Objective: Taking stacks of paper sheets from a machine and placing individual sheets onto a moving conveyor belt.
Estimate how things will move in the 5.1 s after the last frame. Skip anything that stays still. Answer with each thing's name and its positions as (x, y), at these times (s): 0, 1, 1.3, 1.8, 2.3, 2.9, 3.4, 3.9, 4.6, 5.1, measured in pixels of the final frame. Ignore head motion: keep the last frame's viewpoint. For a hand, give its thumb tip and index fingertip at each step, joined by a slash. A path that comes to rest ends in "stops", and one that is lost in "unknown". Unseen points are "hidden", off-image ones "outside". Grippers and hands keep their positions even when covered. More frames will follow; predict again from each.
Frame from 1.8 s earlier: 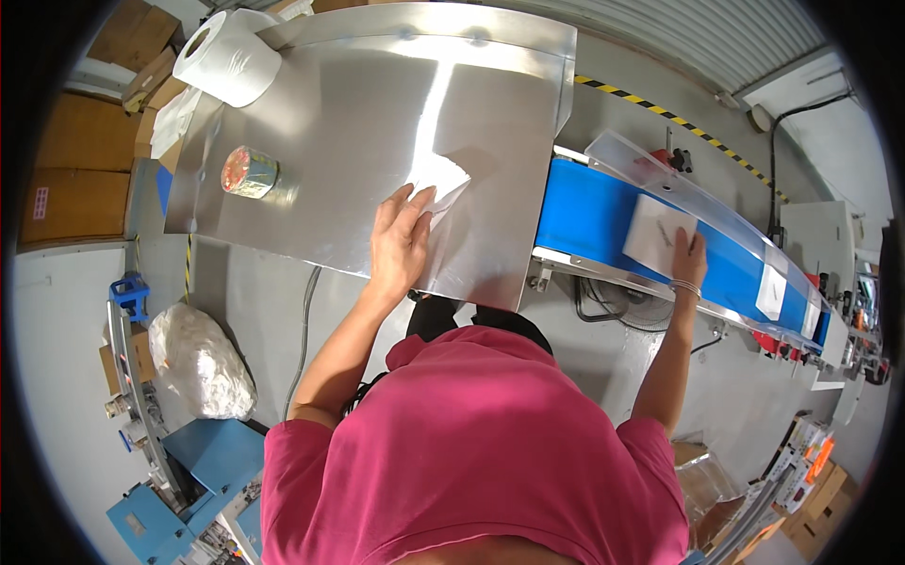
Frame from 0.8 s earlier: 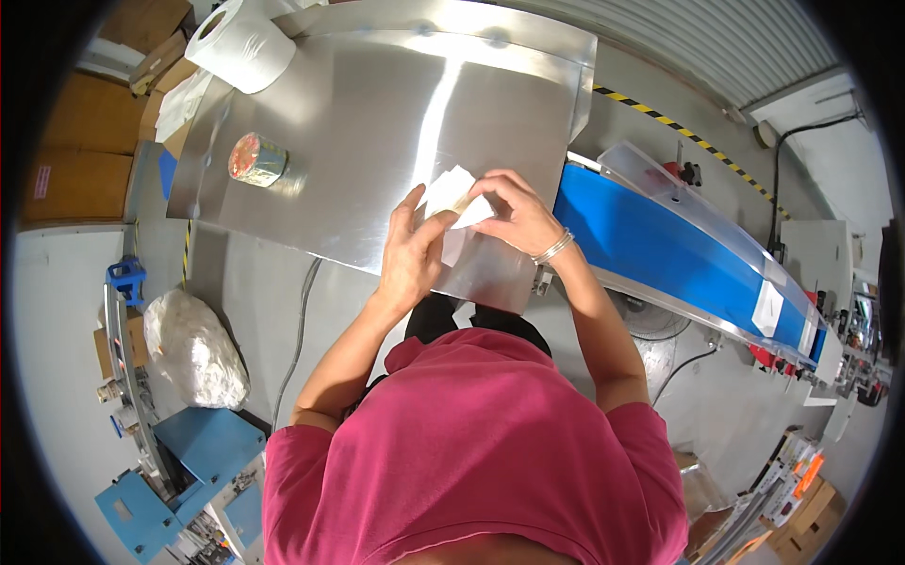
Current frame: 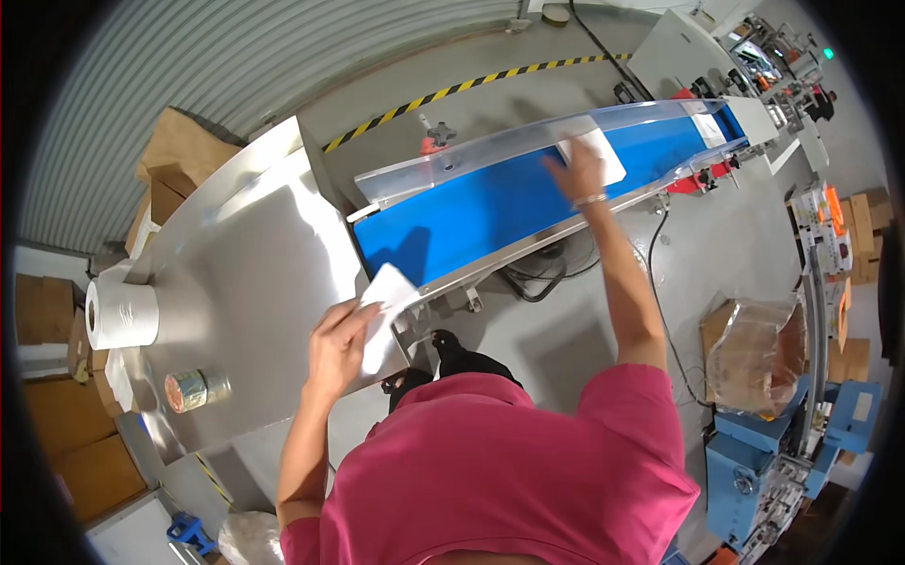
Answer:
can with gold top: hidden hidden outside outside outside outside (624, 561) stops
folded white paper sheets: (597, 155) (681, 161) (681, 161) (681, 161) hidden hidden hidden hidden hidden hidden
folded white paper sheets: (385, 304) (607, 209) (607, 209) (607, 209) (607, 209) hidden hidden hidden hidden hidden
left hand: (360, 326)/(374, 309) (396, 320)/(397, 305) (394, 341)/(402, 320) (411, 318)/(410, 295) (539, 475)/(560, 467) outside (584, 551)/(612, 548) outside stops
right hand: (544, 161)/(563, 137) (547, 222)/(567, 202) (476, 333)/(491, 316) (453, 439)/(466, 431) (469, 521)/(482, 516) outside outside outside outside outside

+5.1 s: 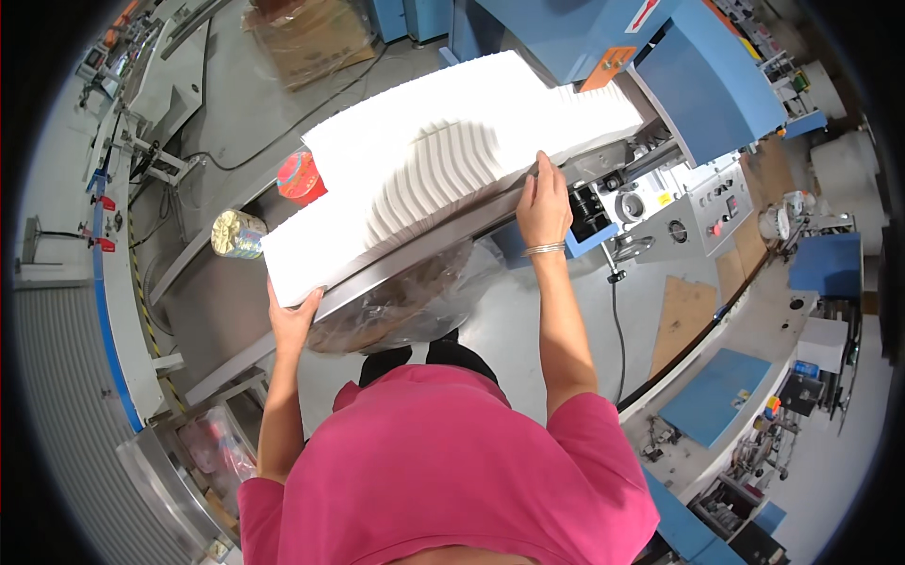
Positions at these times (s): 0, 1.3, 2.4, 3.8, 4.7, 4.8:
long stack of white paper sheets: (410, 195) (382, 204) (226, 301) (263, 279) (252, 288) (244, 297)
can with gold top: (238, 234) (238, 234) (238, 234) (439, 142) (474, 164) (474, 164)
left hand: (318, 290)/(283, 267) (310, 252)/(300, 246) (200, 348)/(201, 336) (211, 333)/(204, 315) (202, 328)/(214, 320) (200, 324)/(208, 312)
right hand: (533, 178)/(543, 153) (505, 153)/(527, 153) (296, 285)/(323, 220) (419, 166)/(467, 116) (319, 209)/(360, 191) (323, 219)/(340, 205)

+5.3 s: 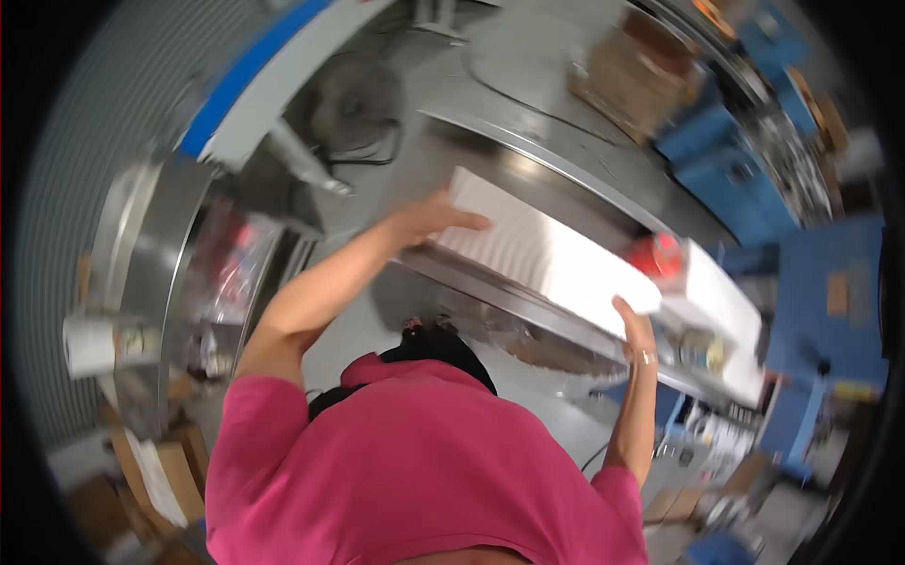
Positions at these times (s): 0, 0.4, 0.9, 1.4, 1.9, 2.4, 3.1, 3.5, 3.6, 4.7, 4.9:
long stack of white paper sheets: (544, 257) (484, 177) (196, 200) (159, 258) (156, 238) (163, 245) (155, 256) (170, 252) (168, 264) (148, 246) (147, 245)
can with orange patterned top: (137, 342) (137, 342) (137, 342) (137, 342) (137, 342) (137, 342) (137, 342) (122, 333) (133, 370) (109, 329) (109, 329)
left hand: (489, 225)/(489, 201) (395, 175)/(365, 129) (158, 261)/(154, 251) (143, 308)/(167, 330) (196, 215)/(212, 212) (219, 161)/(235, 173) (189, 160)/(170, 159) (119, 315)/(111, 319) (121, 347)/(124, 356) (186, 188)/(171, 182) (189, 193)/(179, 182)
right hand: (614, 299)/(622, 288) (590, 212)/(602, 182) (243, 149)/(251, 133) (151, 190)/(166, 188) (124, 260)/(121, 247) (134, 301)/(123, 314) (197, 182)/(188, 181) (206, 177)/(190, 175) (207, 178)/(190, 176) (197, 171)/(183, 172) (199, 167)/(185, 167)

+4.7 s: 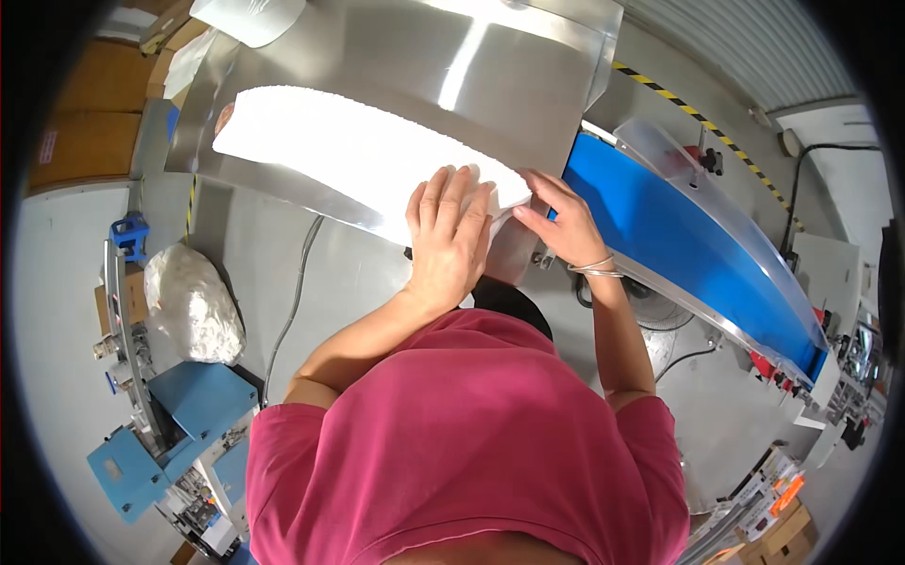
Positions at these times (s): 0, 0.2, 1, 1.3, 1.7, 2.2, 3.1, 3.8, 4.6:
long stack of white paper sheets: (368, 155) (367, 153) (359, 149) (354, 146) (350, 145) (354, 142) (344, 145) (340, 137) (332, 138)
folded white paper sheets: hidden hidden (645, 207) (709, 257) (709, 257) (709, 257) (709, 257) hidden hidden
folded white paper sheets: hidden hidden hidden (506, 208) (596, 199) (710, 258) (710, 258) (710, 258) hidden
folded white paper sheets: hidden hidden hidden hidden hidden hidden (656, 214) (749, 293) (749, 293)
folded white paper sheets: hidden hidden hidden hidden hidden hidden hidden (601, 197) (813, 340)
left hand: (479, 220)/(487, 187) (472, 225)/(490, 199) (462, 216)/(475, 194) (469, 222)/(483, 203) (460, 209)/(467, 184) (456, 207)/(468, 187) (449, 196)/(463, 175) (436, 191)/(446, 165) (426, 184)/(430, 158)
right hand: (519, 211)/(521, 170) (526, 215)/(528, 175) (668, 208)/(700, 205) (523, 215)/(521, 175) (621, 187)/(627, 187) (527, 195)/(534, 158) (680, 212)/(705, 218) (632, 187)/(634, 198) (560, 181)/(568, 176)

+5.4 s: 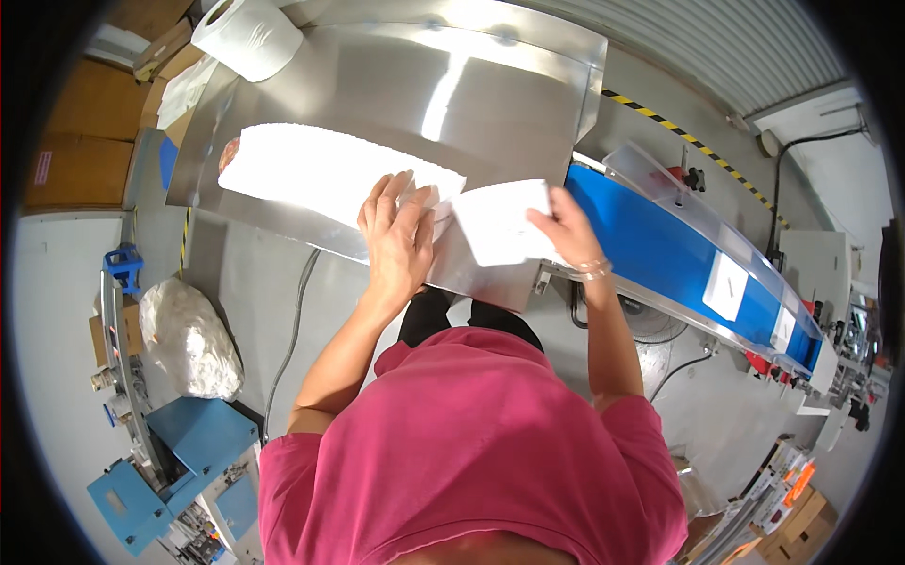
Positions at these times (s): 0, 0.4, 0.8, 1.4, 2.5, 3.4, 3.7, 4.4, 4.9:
long stack of white paper sheets: (337, 174) (340, 173) (332, 169) (337, 171) (325, 171) (316, 170) (309, 170) (317, 175) (314, 165)
folded white paper sheets: (502, 222) (672, 249) (672, 249) (672, 249) (672, 249) hidden hidden hidden hidden
folded white paper sheets: hidden hidden (466, 197) (625, 221) (794, 347) (794, 347) (794, 347) hidden hidden
folded white paper sheets: hidden hidden hidden hidden hidden hidden (346, 190) (759, 314) (759, 314)
folded white paper sheets: hidden hidden hidden hidden hidden hidden hidden (584, 206) (754, 294)
left hand: (431, 216)/(426, 189) (427, 217)/(432, 197) (439, 227)/(447, 206) (414, 212)/(421, 191) (405, 207)/(416, 186) (395, 206)/(403, 180) (404, 208)/(411, 184) (378, 196)/(382, 173) (397, 204)/(408, 184)
right hand: (522, 217)/(531, 209) (592, 212)/(613, 186) (471, 221)/(463, 190) (640, 204)/(667, 204) (539, 199)/(551, 172) (591, 197)/(614, 175) (448, 199)/(441, 166) (616, 202)/(626, 204) (461, 198)/(460, 159)

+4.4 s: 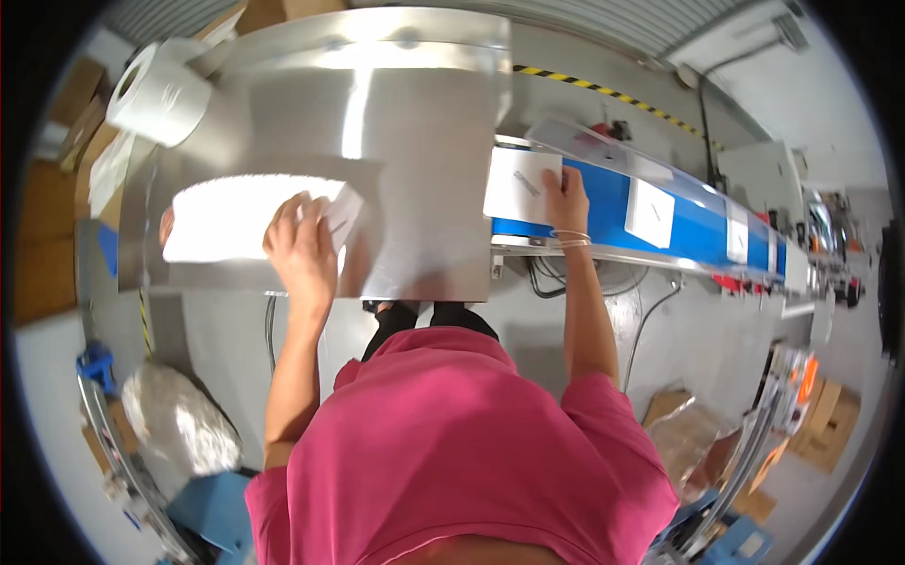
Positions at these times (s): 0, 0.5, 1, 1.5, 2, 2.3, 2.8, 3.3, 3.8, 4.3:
long stack of white paper sheets: (257, 218) (253, 209) (247, 210) (235, 211) (241, 208) (233, 206) (235, 210) (230, 210) (232, 208) (224, 209)
folded white paper sheets: (520, 185) (702, 227) (702, 227) (702, 227) (702, 227) (702, 227) hidden hidden hidden hidden
folded white paper sheets: hidden (290, 219) (541, 184) (640, 204) (640, 204) (640, 204) (640, 204) hidden hidden hidden
folded white paper sheets: hidden hidden hidden (354, 207) (578, 192) (578, 192) (578, 192) (578, 192) hidden hidden
folded white paper sheets: hidden hidden hidden hidden hidden (260, 197) (701, 219) (701, 219) (701, 219) hidden
folded white paper sheets: hidden hidden hidden hidden hidden hidden (518, 177) (634, 203) stops
folded white paper sheets: hidden hidden hidden hidden hidden hidden hidden (337, 202) (571, 190) (638, 205)
left hand: (321, 224)/(319, 200) (340, 227)/(347, 205) (314, 224)/(314, 202) (314, 219)/(306, 192) (307, 220)/(308, 200) (312, 219)/(304, 194) (293, 222)/(295, 198) (285, 216)/(275, 189) (282, 218)/(284, 197) (275, 216)/(265, 191)
right hand: (551, 173)/(561, 172) (400, 206)/(391, 169) (569, 174)/(591, 171) (379, 199)/(377, 175) (488, 175)/(504, 147) (357, 208)/(353, 180) (547, 166)/(573, 156) (374, 196)/(382, 184) (514, 167)/(540, 142) (375, 190)/(383, 175)

